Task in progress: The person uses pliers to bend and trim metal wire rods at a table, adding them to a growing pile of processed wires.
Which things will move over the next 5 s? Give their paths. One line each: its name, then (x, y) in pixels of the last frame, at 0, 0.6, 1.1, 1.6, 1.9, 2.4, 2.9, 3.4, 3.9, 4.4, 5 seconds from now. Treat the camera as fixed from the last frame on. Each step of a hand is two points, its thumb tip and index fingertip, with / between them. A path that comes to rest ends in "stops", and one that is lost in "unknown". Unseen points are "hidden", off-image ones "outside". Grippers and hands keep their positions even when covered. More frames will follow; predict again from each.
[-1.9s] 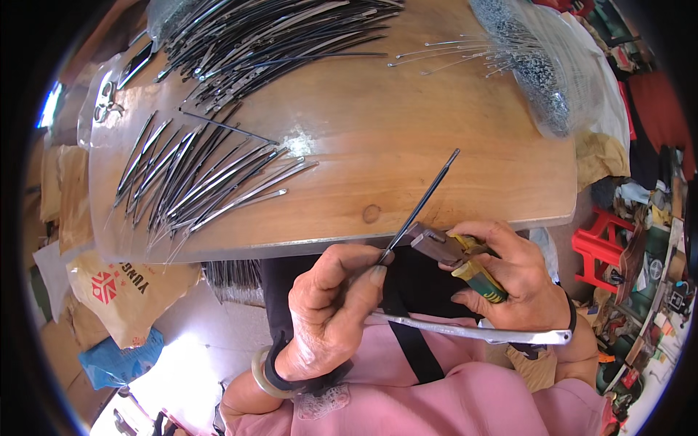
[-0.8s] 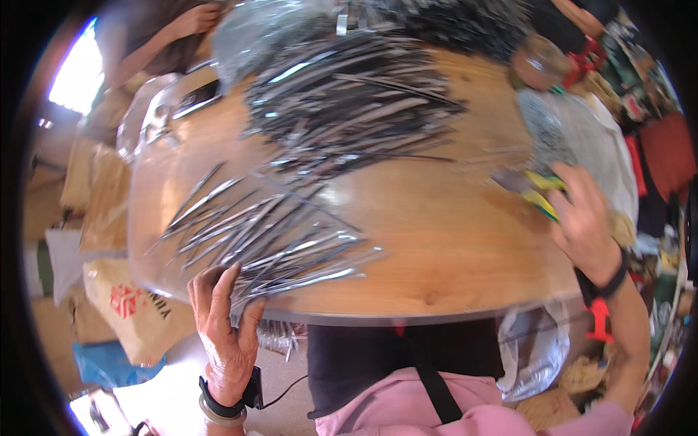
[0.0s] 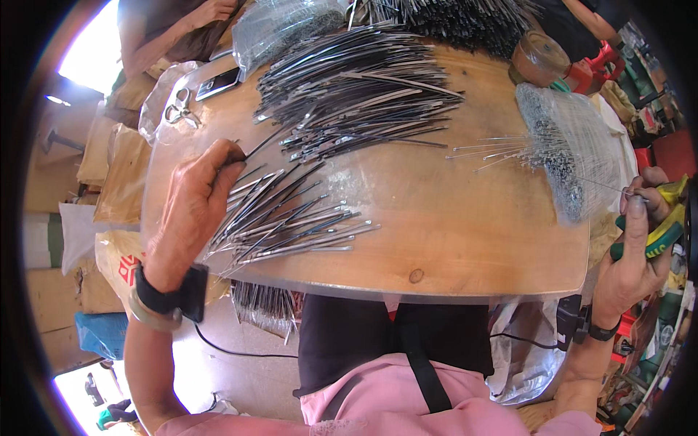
yellow-green pliers: (665, 216) (593, 238) (571, 244) (558, 252) (564, 252) (562, 257) (511, 267) (464, 298) (456, 291) (427, 309) (457, 328)
hinged metal rib: (253, 150) (407, 298) (393, 306) (397, 308) (387, 303) (387, 310) (400, 312) (404, 321) (401, 319) (399, 331) (410, 323)
thin looped wire: (605, 186) (503, 296) (484, 297) (468, 304) (474, 298) (478, 301) (443, 315) (433, 324) (413, 333) hidden hidden
left hand: (242, 168)/(241, 159) (417, 339)/(429, 298) (404, 324)/(402, 318) (408, 331)/(412, 317) (398, 323)/(398, 310) (397, 327)/(400, 314) (404, 333)/(407, 321) (404, 342)/(409, 335) (392, 334)/(415, 316) (426, 341)/(429, 334) (407, 325)/(410, 321)
right hand: (630, 202)/(638, 186) (594, 257)/(585, 236) (552, 276)/(549, 257) (531, 288)/(530, 269) (541, 285)/(541, 266) (537, 289)/(536, 270) (469, 314)/(472, 305) (479, 322)/(484, 306) (479, 319)/(477, 298) (466, 322)/(462, 310) (459, 360)/(461, 331)

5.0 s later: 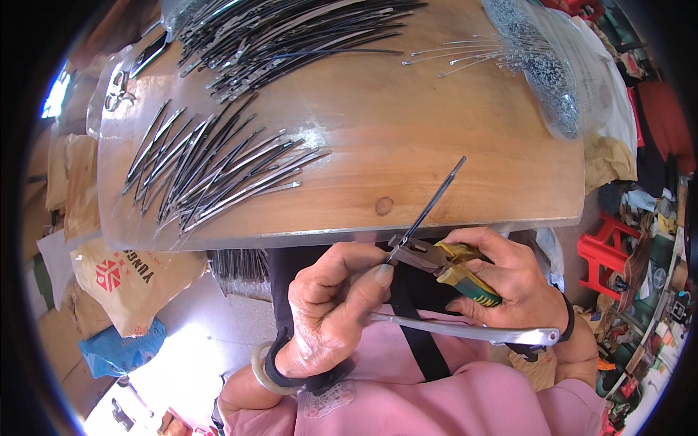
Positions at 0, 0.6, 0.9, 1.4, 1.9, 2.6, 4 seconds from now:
yellow-green pliers: (447, 267) (387, 265) (420, 186) (444, 200) (580, 78) (574, 37) (595, 159)
bunch of wired metal ribs: (209, 169) (209, 169) (209, 169) (177, 154) (185, 154) (165, 171) (165, 171)
hinged metal rib: (387, 267) (330, 262) (269, 243) hidden hidden hidden hidden
thin looped wire: hidden hidden hidden hidden hidden (500, 41) (468, 217)
left hand: (384, 271)/(387, 264) (325, 272)/(327, 266) (226, 225)/(229, 224) (185, 189)/(175, 165) (170, 199)/(157, 165) (227, 59)/(231, 35) (368, 252)/(371, 235)
right hand: (455, 306)/(453, 271) (413, 304)/(413, 273) (418, 234)/(423, 202) (430, 247)/(447, 215) (557, 110)/(554, 102) (560, 64)/(564, 46) (565, 205)/(560, 184)

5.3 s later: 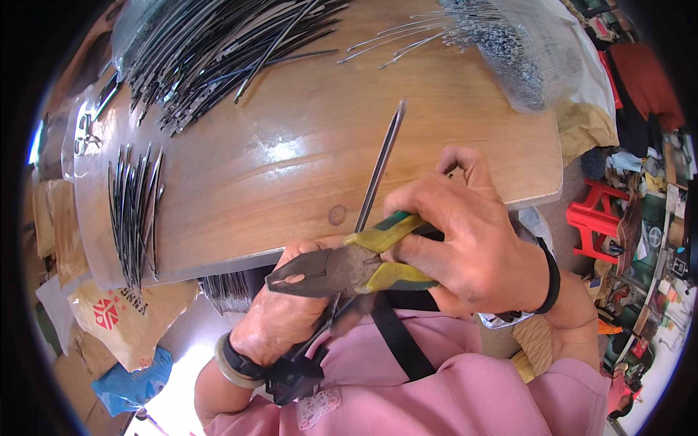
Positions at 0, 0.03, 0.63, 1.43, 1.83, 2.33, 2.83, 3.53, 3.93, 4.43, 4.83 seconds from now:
yellow-green pliers: (365, 262) (368, 261) (413, 256) (354, 54) (609, 88) (559, 157) (574, 154) (452, 208) (395, 222) (407, 230) (426, 243)
hinged metal rib: (363, 218) (363, 215) (358, 248) (219, 209) (181, 229) stops
hinged metal rib: hidden hidden hidden hidden (221, 103) (199, 195) (316, 265) (340, 260) (338, 264) (338, 277) (352, 276)
thin looped wire: hidden hidden hidden hidden (515, 103) (479, 169) (437, 233) (396, 257) (373, 266) (351, 303) hidden
left hand: (361, 281)/(367, 259) (361, 277)/(367, 257) (351, 260)/(348, 253) (216, 196)/(200, 153) (242, 109)/(234, 92) (195, 213)/(197, 213) (347, 284)/(344, 260) (354, 285)/(359, 278) (351, 298)/(358, 287) (345, 285)/(368, 275) (372, 262)/(380, 271)
right hand: (421, 263)/(411, 247) (419, 260)/(411, 245) (431, 290)/(429, 257) (415, 71)/(421, 49) (579, 108)/(575, 88) (565, 177)/(555, 168) (536, 210)/(531, 188) (435, 243)/(438, 219) (436, 248)/(429, 223) (437, 252)/(431, 229) (440, 252)/(441, 232)

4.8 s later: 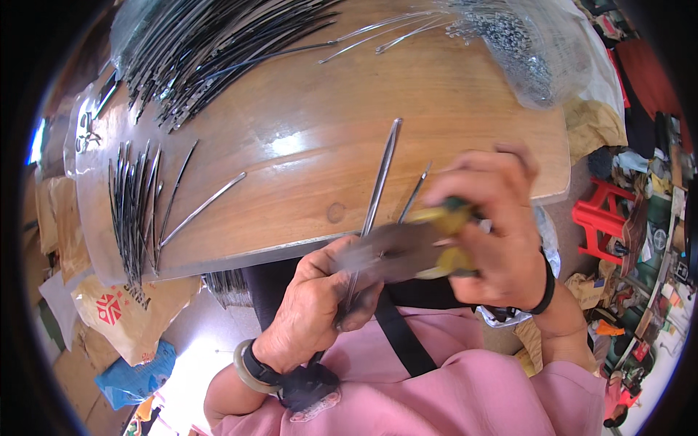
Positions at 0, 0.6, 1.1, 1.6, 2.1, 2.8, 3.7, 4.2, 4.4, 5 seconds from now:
yellow-green pliers: (431, 242) (411, 257) (357, 263) (338, 255) (319, 219) outside (585, 161) (580, 131) (581, 142) (376, 207)
hinged metal rib: (354, 272) (351, 248) (284, 259) (259, 257) (232, 250) (190, 229) stops
hinged metal rib: hidden hidden hidden hidden hidden hidden (303, 251) (300, 255) (311, 265) (337, 257)
thin looped wire: hidden hidden hidden hidden hidden hidden hidden (436, 236) (419, 238) (369, 261)
left hand: (374, 260)/(382, 269) (349, 260)/(351, 258) (286, 262)/(289, 264) (266, 260)/(269, 261) (235, 268)/(232, 271) (188, 107)/(180, 68) (293, 285)/(302, 228) (317, 287)/(312, 255) (341, 286)/(331, 270) (355, 299)/(355, 289)
right hand: (445, 252)/(447, 231) (434, 292)/(433, 260) (395, 293)/(386, 258) (371, 291)/(366, 253) (365, 268)/(352, 213) (462, 8)/outside (594, 176)/(587, 161) (561, 186)/(546, 163) (525, 207)/(523, 174) (437, 238)/(420, 207)

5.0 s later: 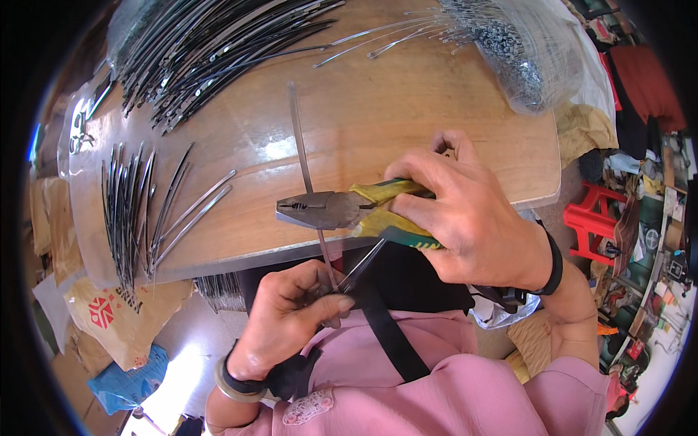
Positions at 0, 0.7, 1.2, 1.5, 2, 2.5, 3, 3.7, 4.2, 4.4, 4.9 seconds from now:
yellow-green pliers: (365, 211) (368, 275) (422, 256) (390, 264) (410, 154) (363, 42) (372, 38) (513, 54) (463, 119) (480, 124) (501, 141)
hinged metal rib: (327, 262) (339, 253) (344, 264) (326, 263) (218, 246) (169, 202) hidden hidden hidden hidden hidden
thin looped wire: hidden hidden hidden hidden hidden hidden hidden (386, 169) (354, 191) (419, 203) (402, 238)
left hand: (346, 303)/(346, 293) (362, 268)/(374, 275) (348, 273)/(335, 267) (328, 270)/(320, 271) (216, 268)/(193, 237) (164, 233)/(144, 211) (171, 77)/(175, 52) (317, 217)/(333, 188) (180, 53)/(170, 35) (175, 54)/(174, 50) (173, 28)/(172, 27)
right hand: (427, 241)/(410, 210) (416, 261)/(400, 244) (433, 295)/(427, 261) (405, 294)/(406, 266) (384, 230)/(403, 204) (414, 65)/(399, 43) (433, 53)/(429, 37) (472, 135)/(449, 103) (430, 189)/(441, 171) (452, 197)/(460, 185) (500, 182)/(487, 179)

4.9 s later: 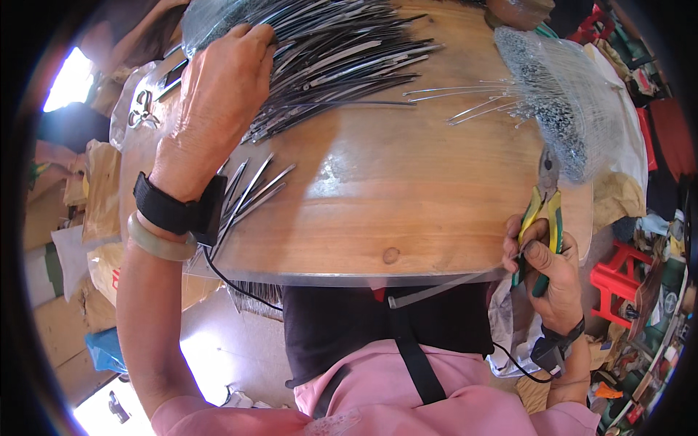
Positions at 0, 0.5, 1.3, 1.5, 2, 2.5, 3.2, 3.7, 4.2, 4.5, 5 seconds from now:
yellow-green pliers: (543, 213) (566, 212) (518, 242) (468, 254) (476, 266) (438, 263) (416, 293) (459, 298) (370, 269) (453, 121) (582, 34)
hinged metal rib: hidden (299, 153) (381, 295) (378, 294) (381, 298) (385, 300) (394, 311) (401, 298) (314, 258) (233, 253) hidden
thin looped wire: (449, 283) (466, 264) (448, 287) (431, 295) (439, 302) (420, 303) (385, 328) hidden hidden hidden hidden
left hand: (270, 46)/(268, 43) (261, 174)/(267, 177) (394, 314)/(402, 301) (390, 312)/(397, 296) (397, 319)/(397, 307) (395, 327)/(400, 317) (413, 308)/(415, 305) (398, 305)/(396, 303) (319, 260)/(316, 263) (224, 254)/(219, 244) (334, 155)/(320, 108)
right hand: (537, 248)/(527, 243) (545, 247)/(537, 240) (502, 269)/(511, 252) (477, 291)/(480, 271) (488, 304)/(488, 284) (475, 291)/(473, 267) (462, 300)/(459, 289) (460, 334)/(462, 302) (409, 313)/(414, 280) (484, 157)/(489, 138) (526, 77)/(528, 59)

